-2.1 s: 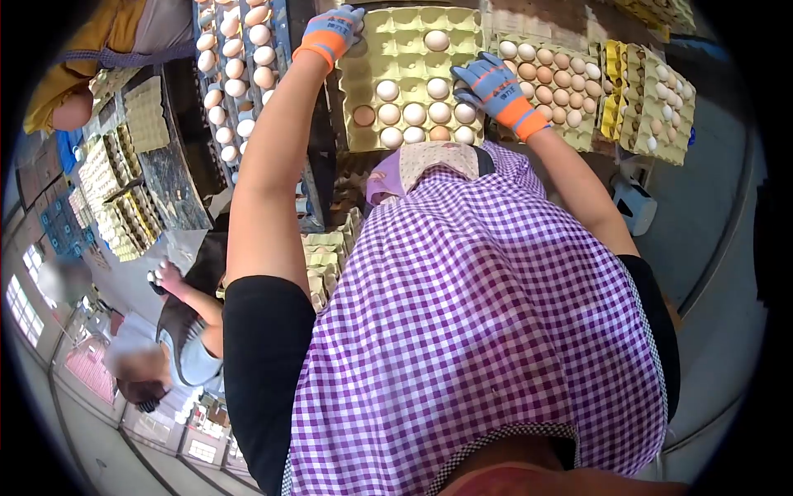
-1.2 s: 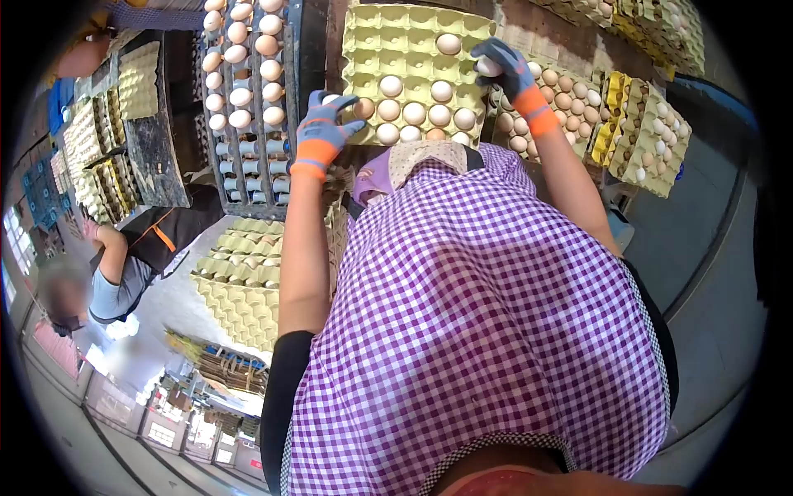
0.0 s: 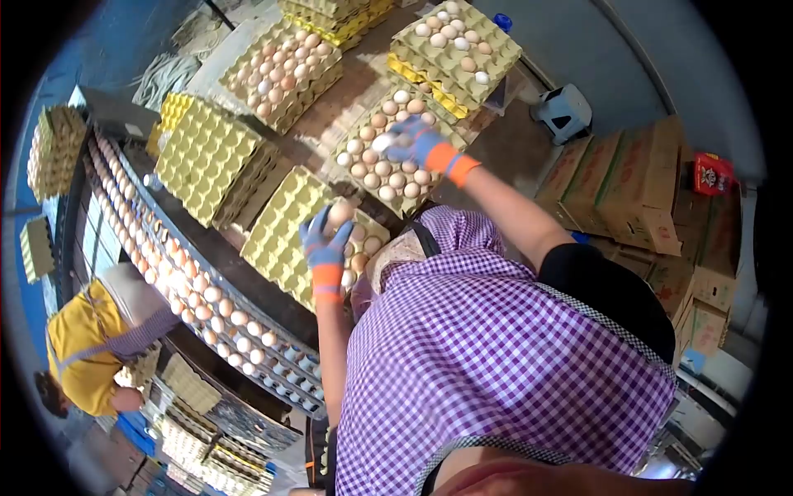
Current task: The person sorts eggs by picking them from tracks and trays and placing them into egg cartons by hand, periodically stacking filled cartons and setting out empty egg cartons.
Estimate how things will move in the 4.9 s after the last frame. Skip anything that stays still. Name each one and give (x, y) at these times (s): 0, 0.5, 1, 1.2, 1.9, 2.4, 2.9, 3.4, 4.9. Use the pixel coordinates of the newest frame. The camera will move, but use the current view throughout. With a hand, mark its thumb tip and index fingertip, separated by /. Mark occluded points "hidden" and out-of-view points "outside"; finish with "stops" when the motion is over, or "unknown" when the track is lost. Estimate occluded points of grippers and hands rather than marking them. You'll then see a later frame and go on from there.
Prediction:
cream egg: (384, 144) (486, 50) hidden hidden hidden hidden hidden hidden hidden
brown egg: (339, 213) (448, 57) stops
left hand: (352, 220)/(330, 203) (446, 56)/(439, 43) (418, 23)/(413, 11) (416, 24)/(406, 16) (329, 282)/(310, 270) (322, 275)/(300, 268) (328, 278)/(309, 264) (344, 296)/(327, 288) (491, 7)/outside
right hand: (387, 154)/(388, 129) (480, 53)/(480, 42) (485, 35)/(487, 23) (480, 37)/(482, 25) (335, 237)/(312, 232) (318, 232)/(307, 217) (344, 249)/(333, 240) (343, 262)/(326, 257) (500, 11)/(499, 4)

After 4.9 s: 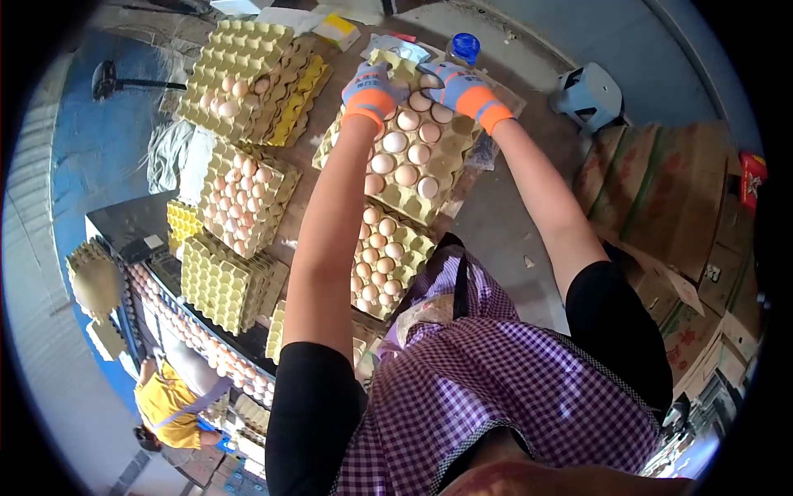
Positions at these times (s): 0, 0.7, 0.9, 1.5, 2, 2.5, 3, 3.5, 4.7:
green pulp egg tray: (278, 330) (278, 330) (278, 330) (278, 330) (278, 330) (278, 330) (278, 330) (278, 330) (305, 345)
cream egg: (338, 328) (338, 328) (338, 328) (338, 327) (350, 307) hidden hidden hidden hidden
white egg: (339, 356) (339, 356) (339, 356) (340, 353) (336, 348) (332, 342) (326, 335) (346, 321) hidden
brown egg: (344, 347) (344, 347) (344, 347) (344, 347) (349, 339) (349, 343) (334, 323) (386, 184) hidden
white egg: (351, 335) (351, 335) (351, 335) (351, 335) (342, 317) (435, 144) hidden hidden hidden
left hand: (408, 84)/(387, 62) (352, 267)/(330, 255) (351, 348)/(330, 345) (344, 358)/(330, 355) (354, 346)/(342, 342) (354, 351)/(341, 344) (330, 340)/(328, 318) (322, 307)/(341, 310) (320, 365)/(302, 376)
right hand: (425, 83)/(426, 63) (372, 149)/(368, 131) (338, 312)/(322, 306) (334, 343)/(330, 339) (342, 330)/(339, 316) (432, 155)/(441, 136) (376, 263)/(366, 243) (389, 208)/(391, 182) (330, 300)/(318, 286)

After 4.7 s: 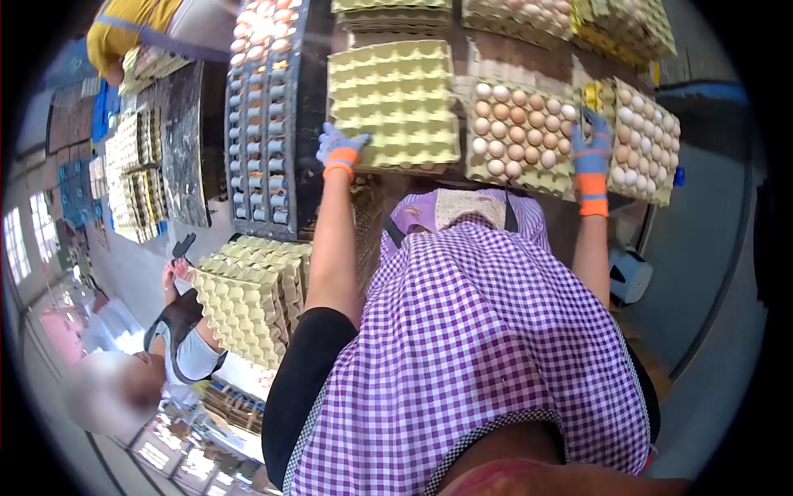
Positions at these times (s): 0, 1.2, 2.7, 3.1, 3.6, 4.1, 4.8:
green pulp egg tray: (393, 105) (380, 10) hidden hidden outside stops
tan egg: hidden (394, 57) (416, 52) hidden hidden hidden hidden
cream egg: hidden (373, 74) (373, 74) (333, 74) (286, 78) (278, 95) (278, 95)
cream egg: hidden (392, 72) (392, 72) (352, 63) (307, 57) (274, 62) (274, 62)
left hand: (370, 137)/(324, 124) (356, 129)/(345, 116) (355, 50)/(360, 49) (378, 69)/(375, 59) (294, 79)/(287, 83) (285, 92)/(265, 89) (362, 78)/(361, 63)
right hand: (571, 130)/(582, 113) (407, 10)/outside (411, 57)/(412, 49) (399, 75)/(398, 74) (306, 58)/(296, 42) (279, 41)/(272, 30) (377, 75)/(386, 67)

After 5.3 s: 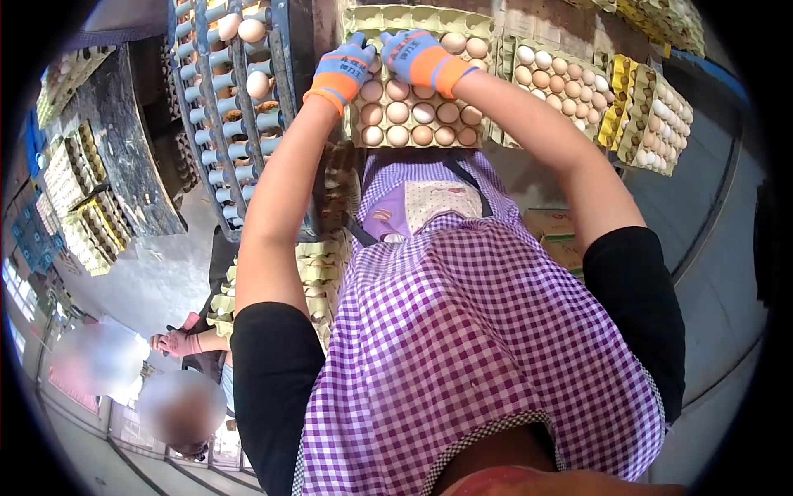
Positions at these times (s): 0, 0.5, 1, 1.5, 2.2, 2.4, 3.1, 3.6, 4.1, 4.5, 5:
left hand: (366, 74)/(371, 49) (372, 104)/(374, 77) (368, 104)/(358, 87) (231, 105)/(202, 113) (240, 94)/(201, 98) (266, 9)/(228, 9) (377, 29)/outside (410, 99)/(412, 80) (376, 125)/(372, 101) (380, 128)/(373, 109) (364, 151)/(361, 124)
right hand: (398, 68)/(397, 50) (428, 70)/(418, 49) (405, 66)/(398, 34) (211, 81)/(194, 59) outside (468, 45)/(469, 27) (464, 84)/(471, 68) (436, 94)/(438, 75) (424, 104)/(426, 85) (404, 117)/(402, 106) (410, 138)/(389, 119)

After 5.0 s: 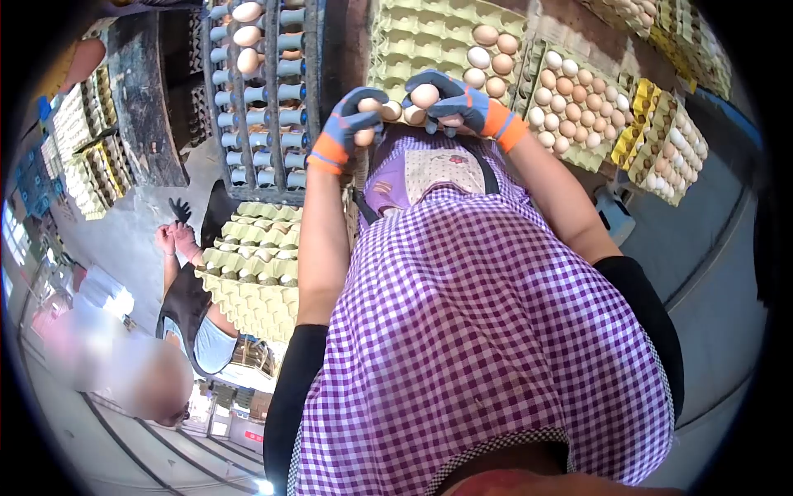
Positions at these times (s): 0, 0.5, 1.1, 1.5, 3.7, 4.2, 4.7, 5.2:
left hand: (380, 119)/(380, 94) (392, 123)/(390, 100) (292, 83)/(275, 86) (295, 100)/(257, 97) unknown
right hand: (429, 110)/(410, 90) (421, 110)/(418, 107) (313, 69)/(307, 38) (256, 26)/(252, 5) unknown

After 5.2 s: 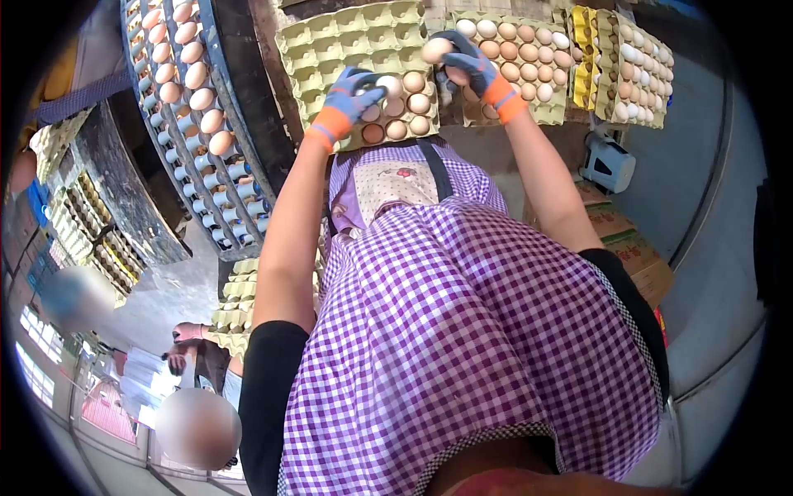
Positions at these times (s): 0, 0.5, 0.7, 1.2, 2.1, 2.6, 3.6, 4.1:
brown egg: (420, 125) (420, 125) (420, 125) (420, 125) (420, 125) (420, 125) (399, 128) (224, 164)
left hand: (374, 92)/(375, 77) (390, 119)/(382, 104) (387, 122)/(377, 103) (201, 160)/(191, 165) (373, 115)/(366, 98) (367, 115)/(356, 89) (309, 144)/(306, 134) (240, 178)/(218, 184)
right hand: (438, 57)/(431, 40) (417, 88)/(412, 72) (415, 88)/(408, 73) (185, 152)/(170, 136) (417, 106)/(413, 81) (428, 107)/(427, 91) (401, 142)/(392, 118) (226, 173)/(210, 156)

